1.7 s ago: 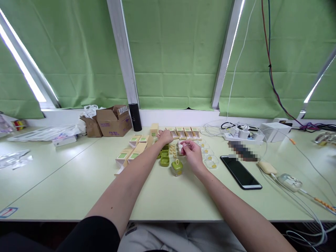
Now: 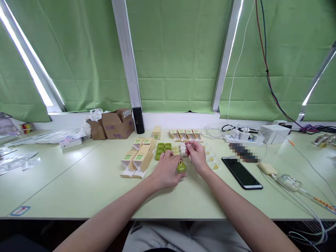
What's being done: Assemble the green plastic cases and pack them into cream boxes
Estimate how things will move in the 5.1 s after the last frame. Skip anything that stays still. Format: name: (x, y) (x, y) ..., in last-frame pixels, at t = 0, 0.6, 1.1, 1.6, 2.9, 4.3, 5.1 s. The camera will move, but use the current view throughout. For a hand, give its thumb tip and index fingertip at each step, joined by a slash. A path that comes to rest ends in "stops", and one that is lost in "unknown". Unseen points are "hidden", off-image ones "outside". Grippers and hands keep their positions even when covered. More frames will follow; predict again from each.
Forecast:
green plastic case: (181, 167) (174, 147) (172, 149) (172, 150) (173, 151) (172, 151) (162, 144)
clear plastic cover with yellow dot: (182, 172) (179, 148) (178, 148) (177, 148) (181, 151) (180, 151) (190, 149)
left hand: (186, 175)/(183, 166) (177, 145)/(174, 144) (170, 148)/(173, 147) (174, 150)/(171, 147) (174, 155)/(174, 147) (170, 149)/(169, 152) (160, 139)/(158, 143)
right hand: (186, 143)/(185, 145) (182, 145)/(180, 147) (181, 144)/(180, 150) (180, 146)/(180, 149) (179, 157)/(178, 145) (175, 158)/(176, 146) (189, 148)/(188, 148)

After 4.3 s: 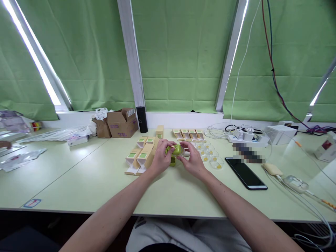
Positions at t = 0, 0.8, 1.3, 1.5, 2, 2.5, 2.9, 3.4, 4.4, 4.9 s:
green plastic case: (175, 150) (165, 142) (167, 144) (168, 144) (168, 144) (168, 144) (169, 147) (175, 146) (182, 145) (177, 147)
clear plastic cover with yellow dot: (183, 150) (194, 147) (210, 161) (215, 166) (214, 165) (216, 165) stops
white plastic insert: hidden (169, 142) (172, 144) (172, 144) (172, 145) (172, 145) (172, 148) (180, 145) (186, 145) (181, 148)
left hand: (173, 147)/(172, 150) (164, 137)/(161, 141) (166, 139)/(163, 142) (166, 139)/(163, 142) (167, 139)/(164, 143) (168, 141)/(164, 145) (169, 145)/(165, 148) (170, 141)/(168, 149) (170, 142)/(167, 145) (178, 151)/(176, 144)
right hand: (178, 156)/(180, 144) (192, 146)/(191, 147) (209, 163)/(208, 166) (212, 166)/(210, 168) (212, 165)/(210, 164) (197, 153)/(192, 142) (178, 152)/(170, 146) (179, 149)/(179, 144) (184, 145)/(185, 143) (179, 151)/(181, 145)

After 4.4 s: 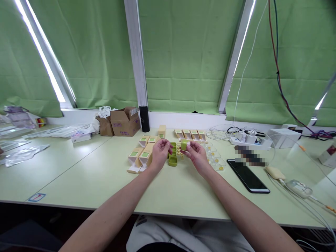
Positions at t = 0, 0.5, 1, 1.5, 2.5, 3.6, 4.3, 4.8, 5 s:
green plastic case: (184, 146) (179, 147) (180, 149) (179, 149) hidden (177, 151) hidden hidden hidden
white plastic insert: (188, 145) (183, 148) stops
left hand: (172, 142)/(169, 145) (180, 151)/(178, 144) (179, 151)/(180, 145) (177, 150)/(179, 145) (176, 150)/(180, 148) (179, 152)/(182, 143) (180, 151)/(184, 146) stops
right hand: (187, 145)/(188, 144) (181, 151)/(183, 145) (182, 153)/(180, 145) (182, 153)/(179, 146) (182, 152)/(179, 146) (181, 153)/(181, 145) (183, 148)/(180, 146) stops

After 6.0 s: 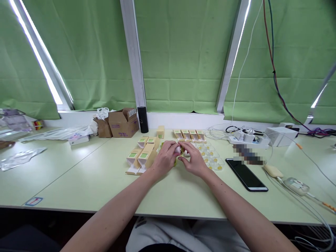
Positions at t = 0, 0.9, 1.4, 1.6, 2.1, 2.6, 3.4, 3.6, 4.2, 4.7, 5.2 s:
green plastic case: (181, 150) (184, 143) (192, 138) (194, 137) (195, 137) (194, 137) (193, 138) (193, 138) (188, 141) (180, 146) (178, 145)
white plastic insert: (178, 150) (164, 139) (161, 138) (169, 142) (187, 155) hidden hidden hidden (187, 158) (187, 158) hidden
left hand: (176, 152)/(181, 146) (166, 138)/(166, 137) (158, 136)/(161, 138) (171, 140)/(170, 140) (188, 158)/(187, 156) (191, 160)/(189, 157) (191, 159)/(187, 157) (191, 159)/(187, 157) (176, 145)/(177, 140) (176, 150)/(177, 143) (175, 149)/(174, 144)
right hand: (180, 156)/(177, 144) (185, 147)/(185, 139) (194, 138)/(193, 136) (196, 137)/(194, 135) (196, 138)/(195, 135) (195, 138)/(194, 136) (193, 139)/(193, 136) (193, 139)/(193, 136) (188, 143)/(189, 137) (182, 151)/(184, 141) (180, 152)/(184, 143)

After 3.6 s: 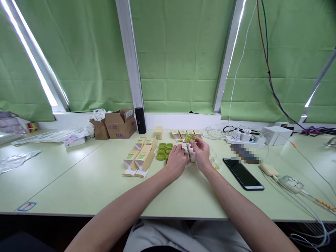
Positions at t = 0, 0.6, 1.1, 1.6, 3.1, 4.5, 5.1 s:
green plastic case: (190, 139) (186, 142) (178, 147) (175, 146) (178, 150) (177, 152) (174, 149)
left hand: (189, 159)/(185, 158) (173, 146)/(175, 140) (174, 151)/(175, 143) (173, 150)/(172, 145) (174, 151)/(175, 150) (171, 152)/(173, 154) (173, 152)/(173, 145)
right hand: (190, 140)/(190, 137) (186, 144)/(187, 138) (180, 152)/(182, 142) (178, 153)/(182, 144) (178, 155)/(178, 146) (176, 157)/(177, 148) (178, 152)/(177, 143)

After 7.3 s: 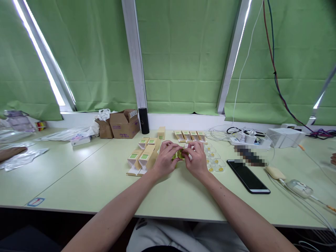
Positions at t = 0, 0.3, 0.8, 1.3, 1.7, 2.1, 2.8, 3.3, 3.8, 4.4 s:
green plastic case: (178, 154) (178, 153) (178, 152) (178, 152) (178, 151) (178, 151) (172, 146) (172, 145) stops
left hand: (179, 156)/(183, 149) (178, 155)/(183, 149) (179, 155)/(182, 147) (178, 154)/(181, 147) (178, 154)/(181, 147) (177, 154)/(181, 146) (172, 149)/(172, 140) (172, 148)/(172, 139) (173, 148)/(172, 139) (169, 140)/(168, 144)
right hand: (186, 152)/(182, 154) (186, 152)/(182, 154) (186, 151)/(183, 154) (185, 152)/(182, 154) (185, 152)/(182, 154) (185, 152)/(182, 154) (185, 152)/(182, 155) (182, 157)/(179, 160) (182, 158)/(179, 160) (187, 154)/(184, 155)

